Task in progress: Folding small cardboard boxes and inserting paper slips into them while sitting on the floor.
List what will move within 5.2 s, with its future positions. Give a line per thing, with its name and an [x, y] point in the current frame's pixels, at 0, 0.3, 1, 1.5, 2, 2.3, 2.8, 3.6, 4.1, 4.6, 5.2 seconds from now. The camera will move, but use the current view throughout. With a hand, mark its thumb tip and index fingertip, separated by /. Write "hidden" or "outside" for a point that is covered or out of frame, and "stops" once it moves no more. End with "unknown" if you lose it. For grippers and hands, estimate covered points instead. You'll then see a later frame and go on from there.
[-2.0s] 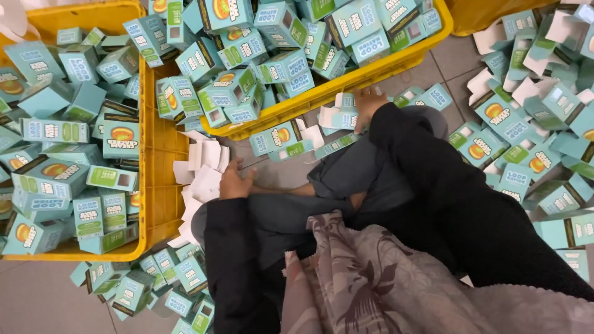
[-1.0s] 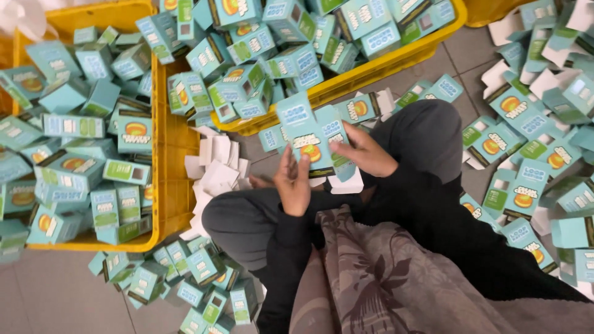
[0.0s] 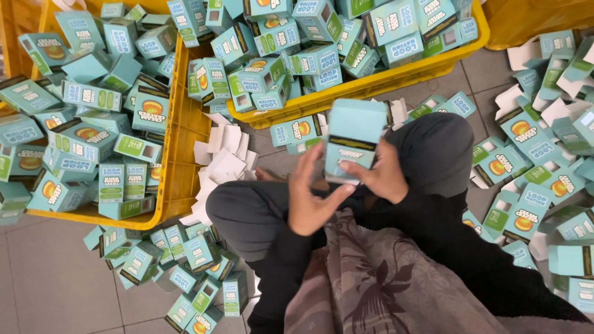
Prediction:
teal printed cardboard box: [353, 144] [335, 146] [349, 171] [347, 199] [341, 201] [323, 176] [323, 178] [320, 178] [321, 183] [310, 175] [326, 168]
left hand: [355, 189]/[321, 141] [361, 192]/[312, 141] [337, 178]/[307, 145] [347, 190]/[328, 164] [340, 193]/[326, 164] [350, 189]/[291, 155] [349, 192]/[293, 163] [307, 175]/[309, 169] [302, 175]/[305, 174] [302, 184]/[292, 157] [347, 184]/[299, 152]
right hand: [339, 171]/[349, 148] [352, 159]/[342, 139] [354, 161]/[361, 121] [354, 170]/[349, 158] [345, 171]/[364, 115] [323, 169]/[328, 136] [328, 156]/[322, 152] [331, 173]/[322, 163] [335, 168]/[328, 160] [338, 156]/[332, 156] [338, 157]/[340, 130]

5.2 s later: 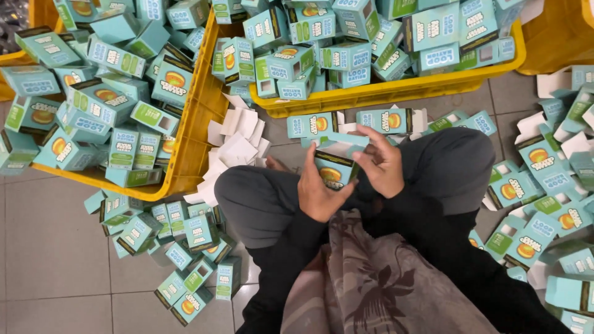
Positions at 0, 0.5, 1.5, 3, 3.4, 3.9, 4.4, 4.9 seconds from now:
teal printed cardboard box: [336, 162] [338, 170] [336, 172] [331, 170] [324, 170] [303, 170] [306, 180] [279, 168]
left hand: [355, 181]/[312, 142] [355, 184]/[312, 146] [354, 184]/[314, 145] [358, 175]/[311, 166] [347, 176]/[304, 163] [328, 173]/[283, 165] [313, 177]/[270, 153] [254, 154]/[262, 147]
right hand: [351, 153]/[357, 125] [354, 156]/[346, 146] [348, 160]/[343, 152] [353, 170]/[353, 155] [337, 172]/[336, 167] [316, 167]/[319, 160] [311, 154]/[314, 135] [297, 150]/[257, 148]

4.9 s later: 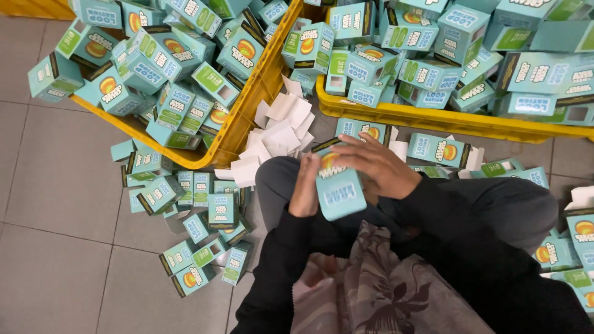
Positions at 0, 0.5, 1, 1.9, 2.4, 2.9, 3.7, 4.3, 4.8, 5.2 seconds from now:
teal printed cardboard box: [338, 181] [275, 144] [264, 158] [260, 157] [263, 154] [298, 148] [348, 154] [334, 161] [341, 161] [350, 169]
white paper slip: hidden hidden [298, 129] [378, 149] [342, 181] [348, 165] hidden hidden hidden [348, 177]
left hand: [313, 158]/[319, 152] [290, 154]/[264, 138] [284, 163]/[251, 158] [282, 162]/[246, 159] [283, 160]/[249, 156] [310, 161]/[281, 143] [341, 166]/[332, 146] [340, 167]/[316, 154] [340, 170]/[316, 150] [362, 199]/[315, 157]
right hand: [365, 169]/[331, 159] [337, 127]/[334, 97] [303, 122]/[302, 116] [391, 153]/[391, 139] [349, 187]/[342, 174] [352, 171]/[354, 160] [368, 164]/[357, 161] [354, 164]/[340, 165] [349, 168]/[340, 167] [409, 201]/[417, 176]

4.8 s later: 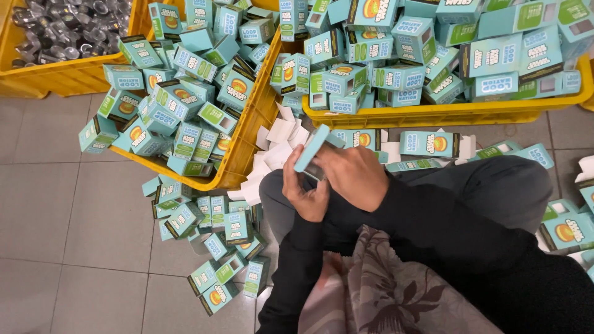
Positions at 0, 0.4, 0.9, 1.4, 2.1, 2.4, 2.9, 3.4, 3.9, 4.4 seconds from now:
teal printed cardboard box: [317, 153] [329, 160] [369, 192] [360, 184] [360, 188] [356, 184] [357, 185] [360, 186] [367, 187] [346, 160]
left hand: [323, 163]/[296, 148] [344, 185]/[298, 155] [373, 203]/[360, 176] [388, 214]/[324, 160] [380, 200]/[325, 162] [378, 196]/[321, 161] [380, 198]/[326, 160] [386, 199]/[330, 159] [393, 203]/[355, 168] [350, 163]/[321, 141]
right hand: [322, 156]/[315, 157] [368, 172]/[365, 148] [382, 192]/[378, 181] [368, 177]/[371, 156] [368, 168]/[365, 158] [379, 172]/[358, 159] [385, 169]/[367, 164] [370, 193]/[368, 163] [375, 196]/[374, 176] [393, 180]/[402, 155]

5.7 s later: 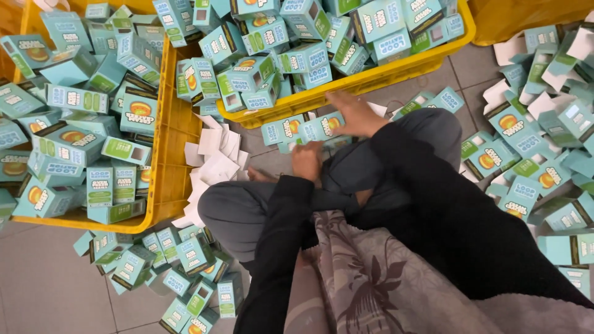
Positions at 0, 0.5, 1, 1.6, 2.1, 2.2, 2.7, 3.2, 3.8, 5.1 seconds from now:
flattened teal cardboard box: [284, 132] [284, 132] [290, 139] [289, 125] [270, 136] [265, 138] [264, 139] [282, 137] [288, 137] [256, 137]
flattened teal cardboard box: hidden hidden hidden hidden hidden hidden [421, 73] [401, 95] [313, 161] [313, 161]
teal printed cardboard box: [325, 126] [329, 108] [329, 108] [329, 108] [329, 108] [329, 108] [329, 108] [329, 108] [350, 102] [283, 163]
left hand: [319, 151]/[323, 147] [307, 146]/[307, 139] [306, 142]/[308, 135] [303, 119]/[300, 124] [273, 134]/[276, 127] [268, 138]/[270, 130] [270, 143]/[262, 131] [290, 154]/[269, 133] [288, 164]/[266, 137] [303, 162]/[281, 151]
right hand: [337, 131]/[330, 95] [510, 179]/[484, 163] [491, 187]/[475, 172] [442, 171]/[436, 154] [433, 102]/[430, 83] [447, 97]/[440, 76] [431, 84]/[458, 61] [424, 106]/[429, 86] [356, 126]/[358, 104] [318, 151]/[318, 136]

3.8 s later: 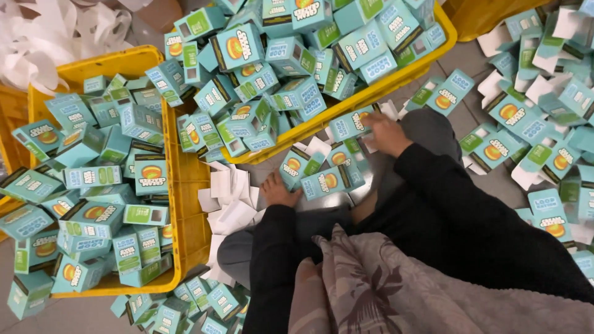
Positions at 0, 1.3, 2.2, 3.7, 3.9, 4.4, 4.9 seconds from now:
flattened teal cardboard box: [299, 165] [262, 175] stops
teal printed cardboard box: [353, 123] [299, 193] [304, 202] [297, 145] [297, 132] [292, 134] [311, 154]
left hand: [302, 188]/[277, 167] [317, 188]/[294, 179] [306, 192]/[287, 176] [293, 135]/[259, 113] [294, 125]/[258, 101] [282, 126]/[264, 113] [320, 177]/[280, 137]
right hand: [361, 143]/[360, 122] [329, 174]/[327, 160] [315, 195]/[305, 171] [304, 127]/[313, 93] [304, 114]/[313, 84] [322, 136]/[304, 107] [327, 164]/[325, 127]

